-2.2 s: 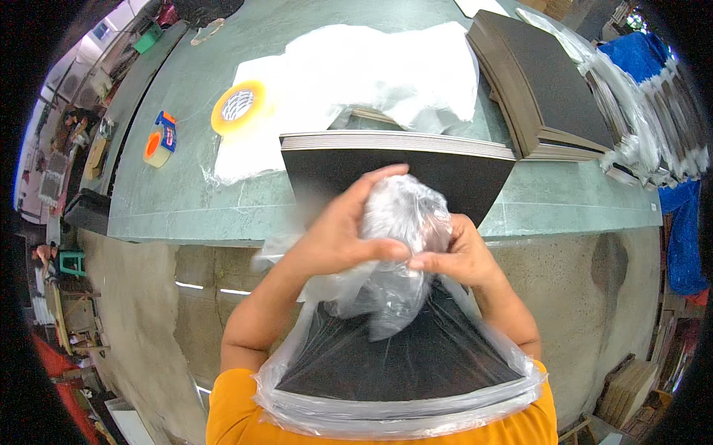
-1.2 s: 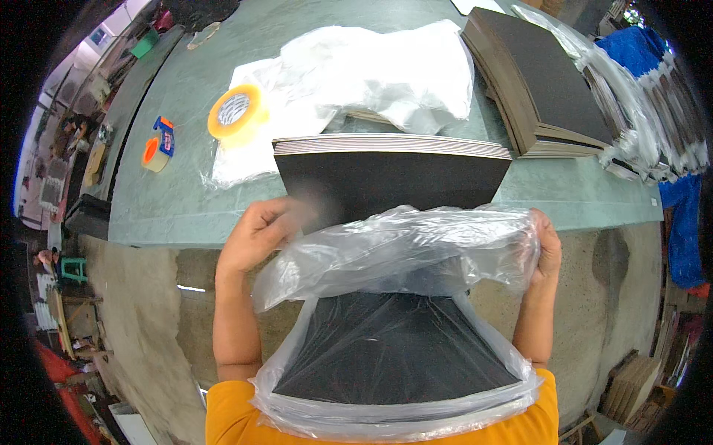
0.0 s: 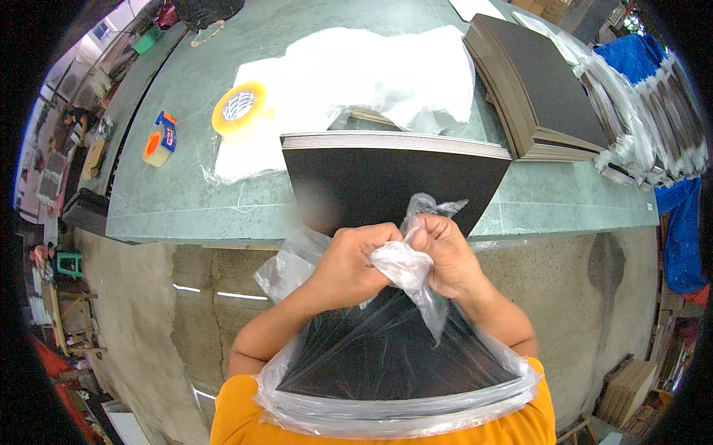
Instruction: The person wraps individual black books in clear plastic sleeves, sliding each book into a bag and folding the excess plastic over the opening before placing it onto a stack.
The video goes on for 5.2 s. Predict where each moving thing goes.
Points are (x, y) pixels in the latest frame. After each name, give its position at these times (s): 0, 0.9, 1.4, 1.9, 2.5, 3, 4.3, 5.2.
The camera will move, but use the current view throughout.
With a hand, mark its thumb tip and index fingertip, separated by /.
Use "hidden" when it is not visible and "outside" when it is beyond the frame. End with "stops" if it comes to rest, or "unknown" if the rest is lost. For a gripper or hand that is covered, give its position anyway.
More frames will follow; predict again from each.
clear plastic sleeve: (410, 265) (367, 274) (398, 263) (365, 191) (397, 262) (392, 328) stops
clear plastic sleeve: (290, 265) (271, 249) (264, 243) (262, 248) (278, 315) (276, 267) (404, 225) (398, 217)
thin black and white book: (390, 191) (390, 191) (390, 191) (382, 230) (386, 264) (389, 321) stops
left hand: (399, 271)/(394, 261) (362, 246)/(376, 234) (312, 289)/(315, 279) (247, 180)/(257, 128) (295, 277)/(312, 273) (286, 273)/(300, 254) (337, 206)/(337, 223) (356, 235)/(349, 236)
right hand: (418, 237)/(416, 245) (414, 315)/(405, 314) (476, 302)/(475, 284) (512, 194)/(503, 150) (463, 268)/(455, 267) (482, 250)/(475, 254) (465, 207)/(446, 198) (456, 222)/(452, 242)

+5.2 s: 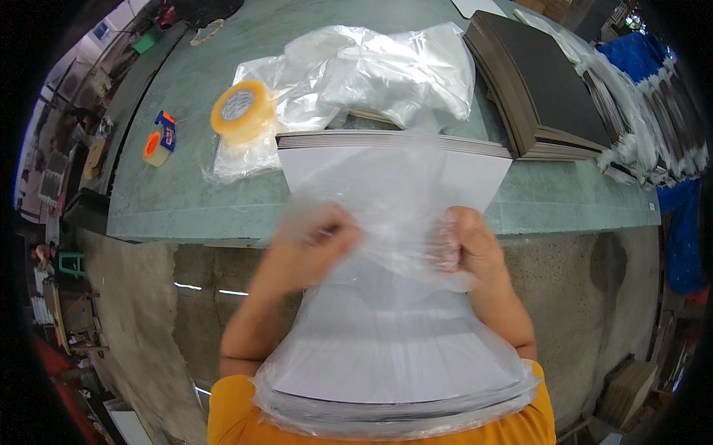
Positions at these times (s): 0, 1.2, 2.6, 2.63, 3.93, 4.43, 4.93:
clear plastic sleeve: (396, 217) (415, 216) (423, 287) (418, 281) (396, 314) (387, 350) (395, 327)
thin black and white book: (392, 184) (392, 184) (392, 184) (392, 184) (391, 312) (388, 351) (395, 328)
left hand: (354, 234)/(347, 236) (393, 230)/(398, 195) (347, 373)/(357, 368) (341, 347)/(345, 340) (318, 283)/(321, 282) (352, 349)/(374, 335) (310, 86)/(303, 75)
right hand: (455, 222)/(451, 243) (461, 216)/(476, 208) (465, 269)/(462, 259) (471, 270)/(466, 258) (444, 273)/(441, 274) (420, 345)/(391, 332) (399, 312)/(379, 302)

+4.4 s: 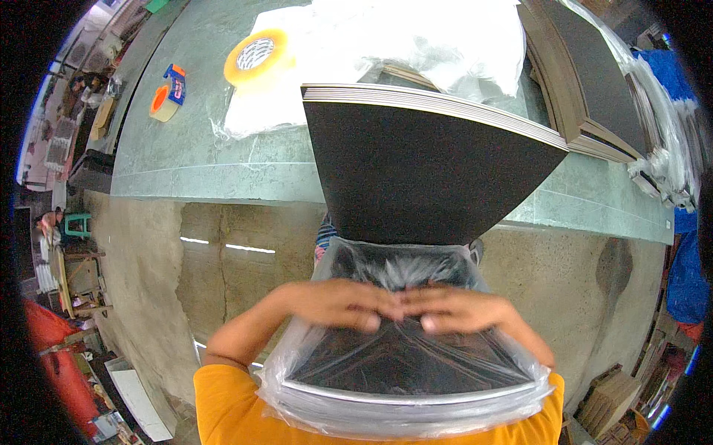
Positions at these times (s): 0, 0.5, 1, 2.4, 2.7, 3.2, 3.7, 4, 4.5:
clear plastic sleeve: (403, 334) (414, 307) (415, 300) (422, 347) stops
clear plastic sleeve: hidden hidden outside (366, 210) (361, 208) (395, 182) (394, 218) (408, 186) (469, 219)
clear plastic sleeve: hidden hidden hidden hidden hidden hidden hidden (291, 226) (313, 224)
thin black and white book: (403, 334) (411, 307) (412, 301) (425, 350) stops
left hand: (366, 330)/(390, 315) (342, 34)/(333, 23) outside (292, 143)/(321, 149) (280, 131)/(308, 136) (437, 253)/(410, 251) (205, 174)/(202, 188) (408, 233)/(400, 232) (434, 298)/(437, 269)
right hand: (438, 331)/(409, 313) (418, 291)/(397, 278) (415, 304)/(386, 286) (403, 253)/(393, 234) (412, 232)/(404, 219) (444, 222)/(440, 227) (492, 237)/(482, 234) (470, 213)/(455, 222) (497, 287)/(505, 219)

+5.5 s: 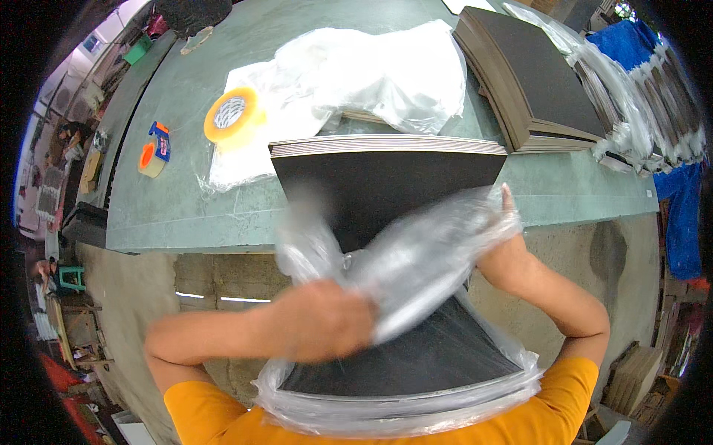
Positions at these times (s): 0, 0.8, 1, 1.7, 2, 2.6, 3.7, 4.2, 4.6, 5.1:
clear plastic sleeve: (423, 256) (377, 212) (379, 250) (388, 311) (393, 345) (396, 352) stops
clear plastic sleeve: (306, 245) (278, 263) (275, 268) (266, 278) (264, 281) (366, 263) (378, 265) (381, 242) (433, 269) (429, 278)
thin black and white book: (384, 195) (377, 239) (380, 256) (386, 308) (393, 342) (396, 351) stops
left hand: (341, 316)/(339, 309) (256, 204)/(277, 157) (256, 243)/(267, 211) (298, 287)/(309, 280) (369, 311)/(374, 303) (356, 224)/(354, 226) (362, 249)/(351, 245) (307, 228)/(304, 235) (392, 286)/(393, 277) (354, 307)/(377, 290)
right hand: (467, 259)/(463, 247) (518, 203)/(508, 162) (528, 253)/(524, 231) (505, 264)/(488, 266) (413, 316)/(399, 301) (402, 283)/(391, 260) (416, 247)/(415, 244) (467, 235)/(458, 247) (452, 248)/(444, 200) (474, 308)/(439, 320)

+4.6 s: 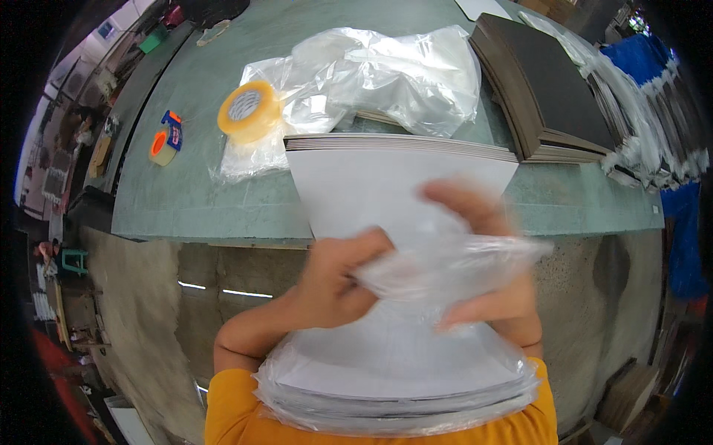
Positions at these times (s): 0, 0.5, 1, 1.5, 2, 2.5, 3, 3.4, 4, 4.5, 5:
clear plastic sleeve: (440, 273) (435, 281) (444, 261) (394, 213) (398, 321) (399, 354) (392, 342) (395, 347) (394, 336) stops
clear plastic sleeve: hidden hidden hidden hidden hidden hidden hidden hidden (400, 82) (397, 73) (223, 51)
thin black and white book: (392, 195) (392, 195) (392, 195) (385, 247) (397, 318) (398, 352) (390, 338) (394, 347) (394, 333) stops
left hand: (399, 286)/(400, 278) (360, 304)/(383, 289) (332, 311)/(321, 303) (264, 216)/(286, 179) (317, 282)/(329, 281) (327, 295)/(325, 290) (329, 352)/(354, 338) (314, 271)/(322, 262) (403, 64)/(402, 57) (389, 54)/(386, 45) (250, 118)/(234, 105)
right hand: (463, 251)/(457, 203) (479, 313)/(444, 323) (514, 228)/(513, 213) (524, 224)/(524, 189) (462, 286)/(459, 285) (475, 287)/(471, 287) (490, 333)/(459, 329) (406, 300)/(396, 292) (402, 293)/(391, 286) stops

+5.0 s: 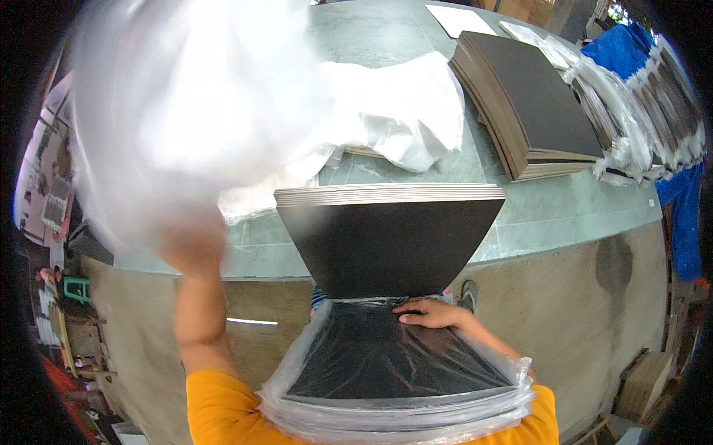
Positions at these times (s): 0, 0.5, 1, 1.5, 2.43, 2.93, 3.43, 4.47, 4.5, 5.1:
clear plastic sleeve: (195, 111) (387, 262) (361, 256) (419, 272) (401, 301) (364, 300) (425, 319) (405, 288) (420, 276) (383, 272)
left hand: (230, 176)/(213, 164) (333, 246)/(342, 249) (392, 297)/(381, 263) (298, 312)/(303, 306) (208, 305)/(204, 301) (349, 285)/(341, 284) (397, 344)/(400, 323) (323, 348)/(313, 337) (311, 331)/(301, 321) (262, 264)/(269, 230)
right hand: (402, 320)/(394, 312) (465, 235)/(407, 244) (403, 267)/(396, 259) (511, 230)/(495, 220) (519, 260)/(510, 264) (433, 238)/(426, 277) (418, 346)/(419, 273) (492, 243)/(487, 231) (500, 238)/(497, 225) (518, 263)/(516, 235)

